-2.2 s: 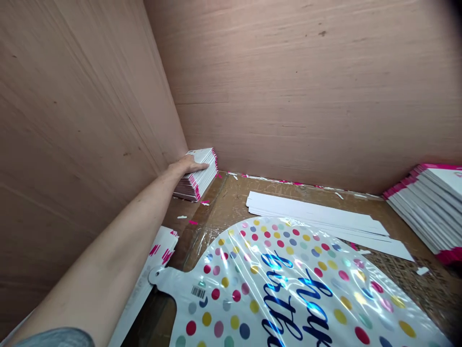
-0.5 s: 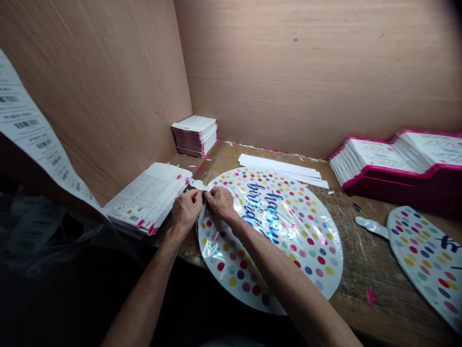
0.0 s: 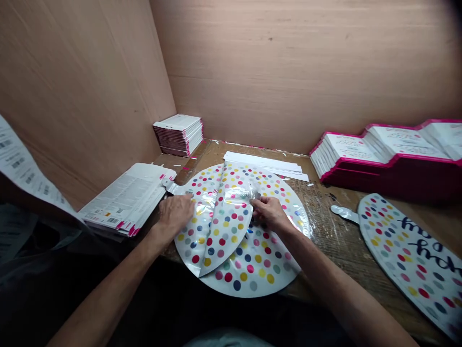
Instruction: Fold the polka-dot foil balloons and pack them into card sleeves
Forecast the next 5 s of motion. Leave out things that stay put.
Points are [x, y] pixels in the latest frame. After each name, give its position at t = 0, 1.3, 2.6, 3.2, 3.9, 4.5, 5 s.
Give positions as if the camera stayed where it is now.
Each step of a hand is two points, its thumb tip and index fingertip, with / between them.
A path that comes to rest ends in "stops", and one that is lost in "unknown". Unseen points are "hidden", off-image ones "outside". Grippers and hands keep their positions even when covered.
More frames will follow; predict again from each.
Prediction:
polka-dot foil birthday balloon: [235, 220] [248, 228] [261, 195] [267, 200] [237, 226] [223, 212] [224, 207]
left hand: [196, 204]/[194, 203] [245, 206]/[230, 210] [253, 188]/[245, 176] [249, 182]/[238, 174] [217, 237]/[224, 235] [206, 227]/[200, 216] [211, 221]/[213, 207]
right hand: [250, 200]/[251, 208] [295, 264]/[282, 244] [303, 201]/[301, 208] [288, 225]/[285, 226] [265, 248]/[252, 233] [236, 204]/[242, 212] [224, 218]/[224, 206]

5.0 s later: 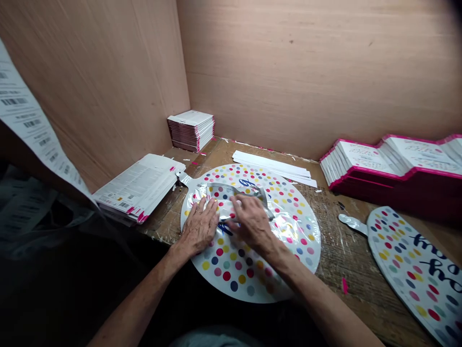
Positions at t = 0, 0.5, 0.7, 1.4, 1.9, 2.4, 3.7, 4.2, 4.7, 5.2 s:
polka-dot foil birthday balloon: [227, 205] [237, 205] [230, 202] [229, 218] [243, 240] [247, 236] [241, 226] [247, 242] hidden hidden
white and pink card sleeve: [140, 183] [140, 183] [140, 183] [140, 183] [143, 180] [164, 172] [225, 180] [234, 190] [251, 210] [278, 236]
left hand: [215, 216]/[218, 203] [212, 213]/[222, 208] [214, 203]/[211, 197] [219, 201]/[212, 197] [160, 183]/[151, 185] [165, 180]/[160, 189] [230, 215]/[214, 194] [216, 212]/[242, 210] [233, 213]/[264, 214] [260, 228]/[258, 221]
right hand: [228, 214]/[229, 202] [256, 212]/[248, 216] [244, 197]/[247, 210] [229, 207]/[229, 201] [242, 221]/[253, 229] [249, 218]/[254, 226] [246, 199]/[248, 206] [258, 254]/[244, 238] [231, 242]/[233, 219] [276, 280]/[267, 273]

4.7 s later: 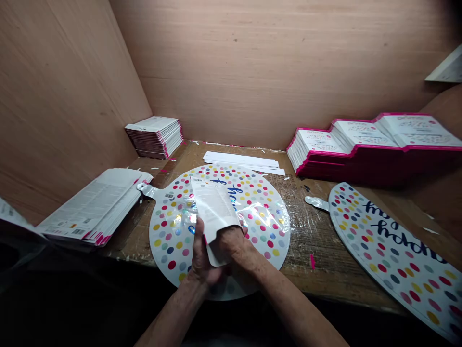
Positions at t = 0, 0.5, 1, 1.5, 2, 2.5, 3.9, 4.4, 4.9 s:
polka-dot foil birthday balloon: [242, 212] [242, 212] [242, 212] [242, 212] [242, 212] [242, 212] [242, 212] [242, 212] [223, 225]
white and pink card sleeve: [215, 212] [245, 232] [248, 244] [252, 239] [246, 229] [249, 230] [180, 163] [155, 126] [155, 126]
left hand: [198, 218]/[233, 213] [232, 228]/[231, 221] [247, 243]/[245, 227] [249, 243]/[248, 232] [243, 263]/[236, 268] [242, 264]/[236, 269] [149, 170]/[150, 180] [153, 187]/[147, 196] unknown
right hand: [202, 248]/[202, 225] [246, 278]/[238, 272] [249, 262]/[253, 261] [274, 304]/[271, 284] [267, 261]/[266, 257] [265, 266]/[264, 261] [173, 272]/[177, 270] [174, 229]/[178, 241] [150, 210]/[147, 208]

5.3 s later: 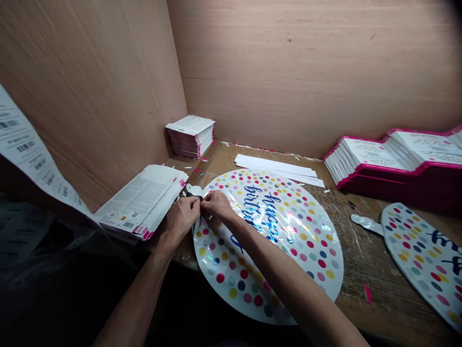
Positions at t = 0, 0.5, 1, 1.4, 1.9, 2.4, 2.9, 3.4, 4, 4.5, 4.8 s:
polka-dot foil birthday balloon: [267, 237] [250, 236] [266, 230] [264, 231] [264, 234] [258, 237] [261, 241] [271, 242] [278, 244] [275, 194] [274, 197]
left hand: [196, 202]/[199, 209] [200, 206]/[198, 204] [285, 302]/[270, 298] [234, 276]/[223, 269] [246, 287]/[232, 282] [236, 288]/[218, 308] [235, 301]/[225, 322] [256, 297]/[235, 333] [264, 241]/[252, 225] [245, 197]/[241, 213] [241, 196]/[237, 205]
right hand: [205, 205]/[203, 210] [257, 202]/[259, 211] [287, 205]/[290, 218] [283, 191]/[281, 204] [292, 202]/[297, 194] [244, 185]/[244, 178] [251, 185]/[249, 177] [266, 183]/[262, 173] [309, 294]/[293, 269] [296, 181]/[298, 191] [321, 219]/[315, 220]

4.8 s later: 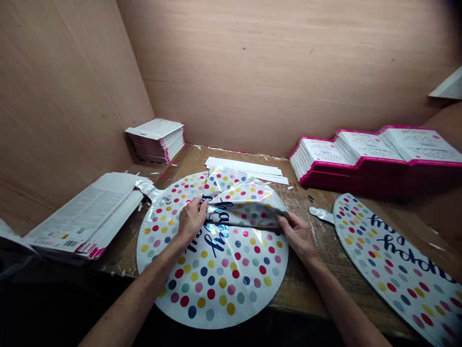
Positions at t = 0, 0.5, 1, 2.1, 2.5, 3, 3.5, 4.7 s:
polka-dot foil birthday balloon: [240, 200] [242, 203] [233, 200] [237, 225] [213, 250] [195, 227] [192, 223] [210, 216]
left hand: [206, 201]/[204, 211] [225, 202]/[220, 185] [220, 201]/[207, 191] [240, 256]/[248, 232] [190, 276]/[210, 257] [178, 245]/[167, 229] [172, 233]/[163, 224] [185, 218]/[181, 215]
right hand: [279, 218]/[277, 219] [274, 210]/[277, 220] [255, 219]/[249, 209] unknown

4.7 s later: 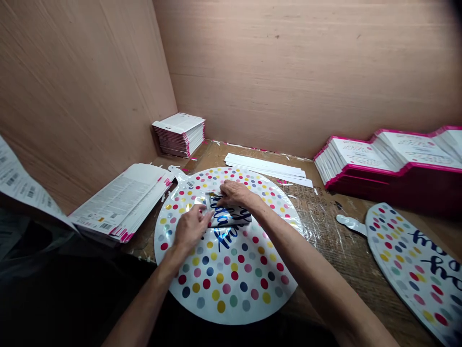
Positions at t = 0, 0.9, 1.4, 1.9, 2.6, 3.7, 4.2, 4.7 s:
polka-dot foil birthday balloon: [227, 212] [278, 234] [257, 252] [265, 258] [299, 286] [239, 234] [249, 258] hidden
white and pink card sleeve: [121, 199] [121, 199] [120, 198] [126, 199] [227, 212] [222, 186] [237, 203] [245, 218]
left hand: [204, 212]/[199, 208] [212, 238]/[205, 223] [155, 188]/[143, 186] [146, 185]/[144, 191] [220, 230]/[224, 223] [227, 217]/[211, 205] [200, 216]/[249, 210] [222, 219]/[252, 220]
right hand: [219, 204]/[223, 197] [277, 216]/[276, 217] [245, 230]/[253, 235] [258, 234]/[261, 239] [283, 256]/[283, 261] [243, 212]/[247, 201] [258, 272]/[240, 256] unknown

